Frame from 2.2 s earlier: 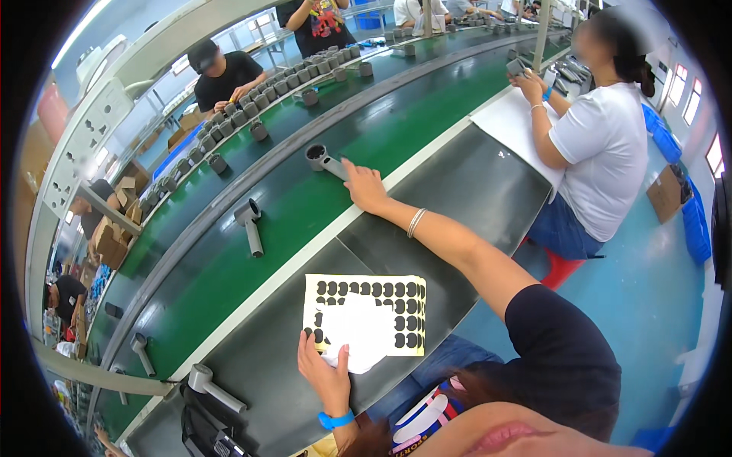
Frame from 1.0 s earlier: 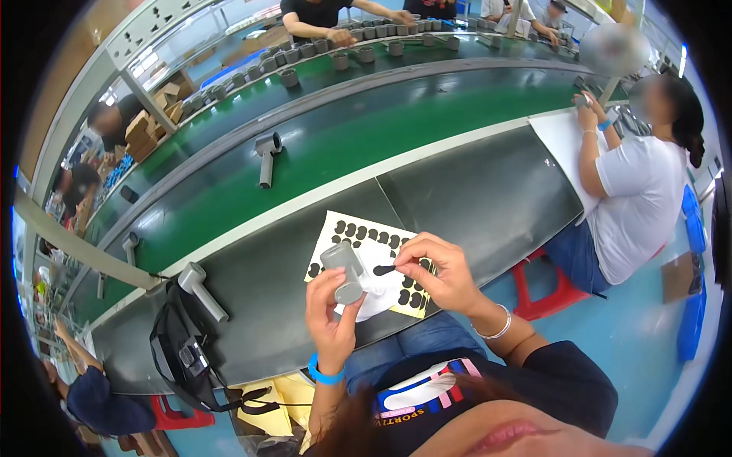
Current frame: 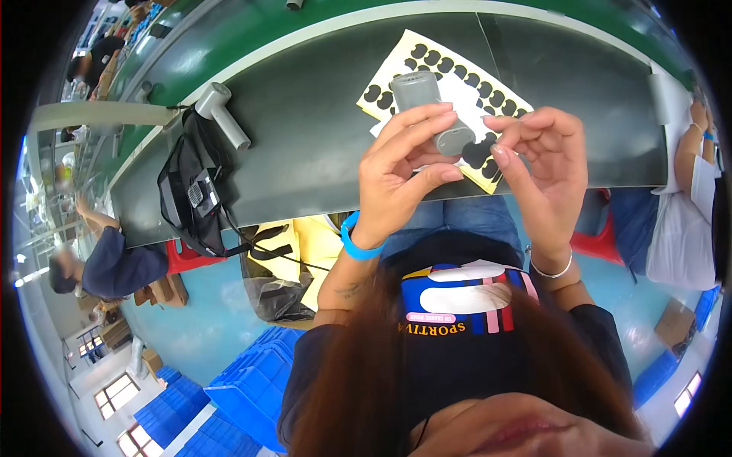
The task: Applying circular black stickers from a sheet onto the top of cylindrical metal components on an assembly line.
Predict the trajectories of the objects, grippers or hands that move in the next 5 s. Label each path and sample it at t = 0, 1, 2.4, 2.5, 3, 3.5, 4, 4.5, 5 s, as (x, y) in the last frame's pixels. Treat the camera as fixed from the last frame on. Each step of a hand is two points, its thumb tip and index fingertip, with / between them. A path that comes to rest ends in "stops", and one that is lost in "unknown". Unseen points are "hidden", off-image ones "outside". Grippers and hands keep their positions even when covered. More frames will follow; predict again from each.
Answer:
gray handheld fan: (431, 111) (436, 109) (436, 109) (436, 108) (435, 109) (440, 108) (424, 100) (421, 86) (417, 77)
round black sticker: (477, 152) (472, 143) (467, 143) (468, 143) (467, 143) (473, 144) (445, 120) (429, 88) (423, 81)
left hand: (456, 167)/(452, 116) (460, 161)/(460, 115) (458, 159)/(458, 114) (458, 159)/(458, 114) (459, 160)/(459, 115) (464, 161)/(465, 120) (442, 134)/(431, 85) (423, 99)/(405, 59) (420, 104)/(412, 65)
right hand: (498, 150)/(522, 116) (494, 149)/(527, 122) (490, 148)/(522, 125) (490, 147)/(522, 125) (490, 147)/(520, 125) (489, 145)/(516, 122) (455, 119)/(465, 96) (445, 68)/(426, 75) (446, 67)/(415, 65)

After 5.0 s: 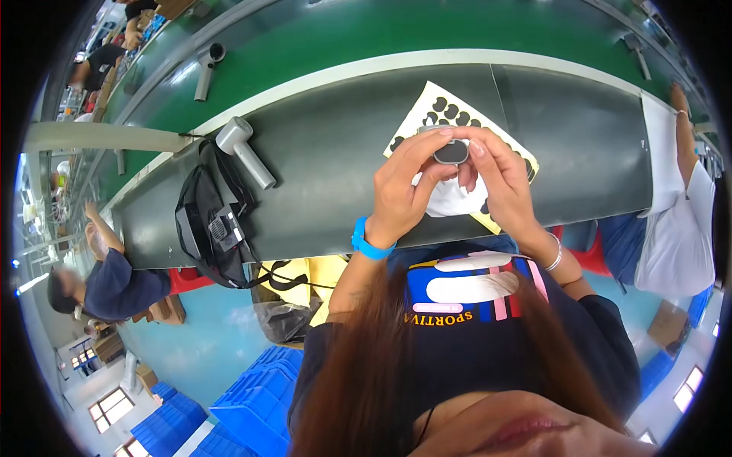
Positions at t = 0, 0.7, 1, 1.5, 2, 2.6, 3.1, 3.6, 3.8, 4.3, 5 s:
gray handheld fan: (446, 145) (438, 136) (426, 135) (410, 52) (399, 9) (232, 54) stops
round black sticker: (452, 151) (464, 130) (449, 123) (425, 65) (404, 23) hidden hidden hidden hidden hidden hidden
white cloth: (453, 192) (453, 192) (453, 192) (453, 192) (453, 192) (453, 192) (461, 161) stops
left hand: (446, 168)/(444, 136) (456, 153)/(450, 124) (457, 147)/(438, 109) (462, 152)/(452, 123) (410, 29)/(405, 3) (397, 52)/(400, 38) (393, 118)/(402, 110) (400, 121)/(407, 113) (404, 124)/(408, 115) (411, 123)/(419, 115) (411, 119)/(418, 115)
right hand: (474, 144)/(445, 135) (454, 141)/(449, 119) (457, 122)/(450, 86) (405, 149)/(384, 90) (507, 121)/(510, 98) (500, 155)/(499, 141) (496, 139)/(492, 128) (408, 146)/(412, 137) (410, 143)/(412, 135) (423, 139)/(424, 133) (501, 111)/(502, 105)

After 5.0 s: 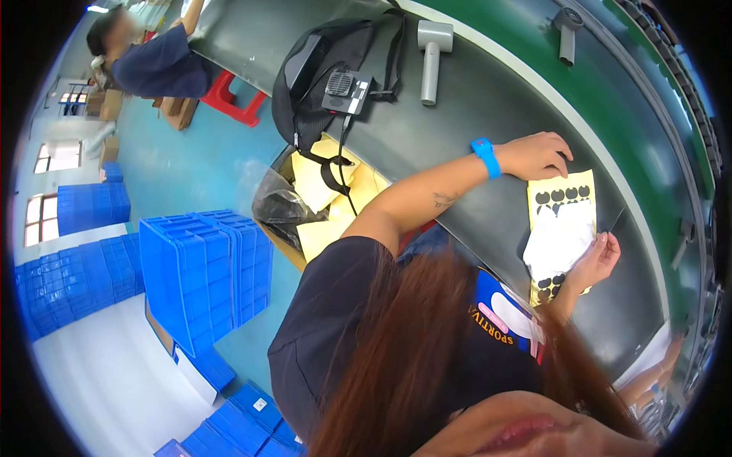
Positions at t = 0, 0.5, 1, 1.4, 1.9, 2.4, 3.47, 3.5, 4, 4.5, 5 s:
gray handheld fan: (683, 243) (683, 243) (683, 243) (683, 243) (683, 243) (683, 243) (687, 198) (687, 199) (701, 282) (669, 273) (661, 272)
round black sticker: hidden hidden hidden hidden hidden hidden hidden hidden hidden (614, 275) (599, 270)
left hand: (557, 177)/(562, 179) (557, 173)/(563, 178) (560, 172)/(567, 178) (558, 174)/(564, 180) (556, 176)/(562, 180) (552, 176)/(560, 178) (551, 167)/(562, 171) (550, 167)/(561, 171) (581, 225)/(610, 201) (580, 250)/(605, 231) (579, 274)/(605, 250)
right hand: (604, 236)/(607, 233) (605, 234)/(608, 231) (607, 235)/(608, 232) (606, 237)/(609, 234) (603, 236)/(606, 234) (599, 238)/(603, 235) (664, 203)/(681, 216) (669, 205)/(685, 219) (602, 245)/(644, 236) (613, 282)/(627, 277) (604, 282)/(632, 272)

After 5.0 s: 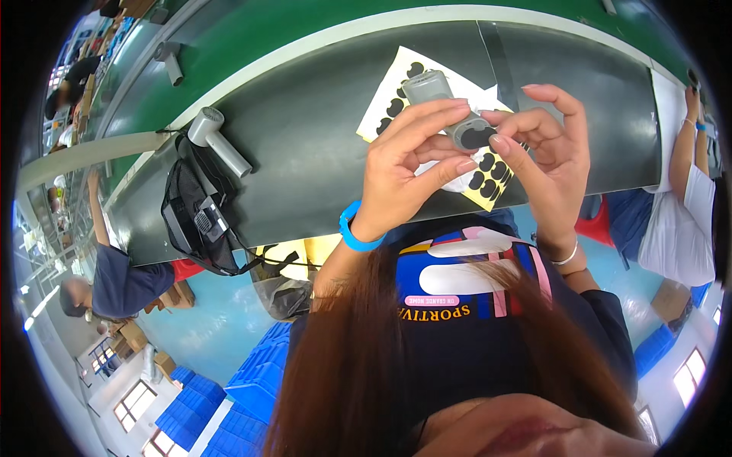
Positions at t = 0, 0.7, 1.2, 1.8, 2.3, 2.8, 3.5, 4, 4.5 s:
gray handheld fan: (444, 106) (454, 108) (456, 109) (459, 110) (459, 112) (453, 117) (457, 116) stops

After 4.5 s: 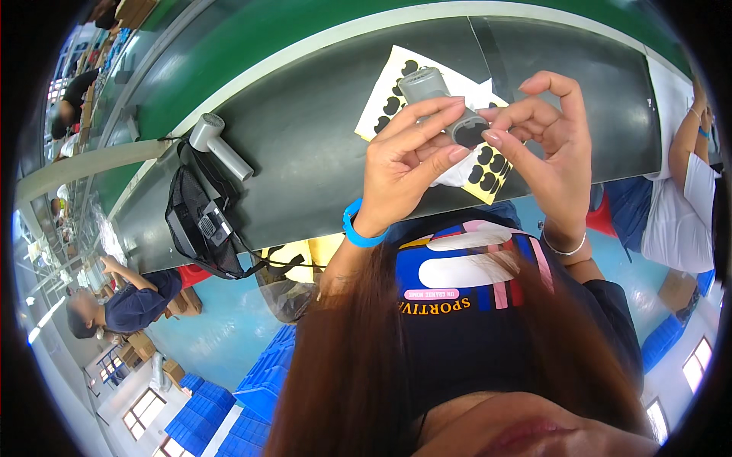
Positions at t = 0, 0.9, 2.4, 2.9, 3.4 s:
gray handheld fan: (440, 103) (440, 102) (421, 101) (417, 98) (475, 74)
round black sticker: (470, 134) (469, 133) (427, 119) hidden hidden
left hand: (458, 152)/(460, 108) (460, 153)/(461, 109) (422, 133)/(427, 99) (427, 133)/(431, 117) (506, 195)/(507, 173)
right hand: (490, 133)/(521, 87) (489, 131)/(519, 86) (455, 132)/(440, 83) (437, 133)/(419, 101) (476, 101)/(454, 100)

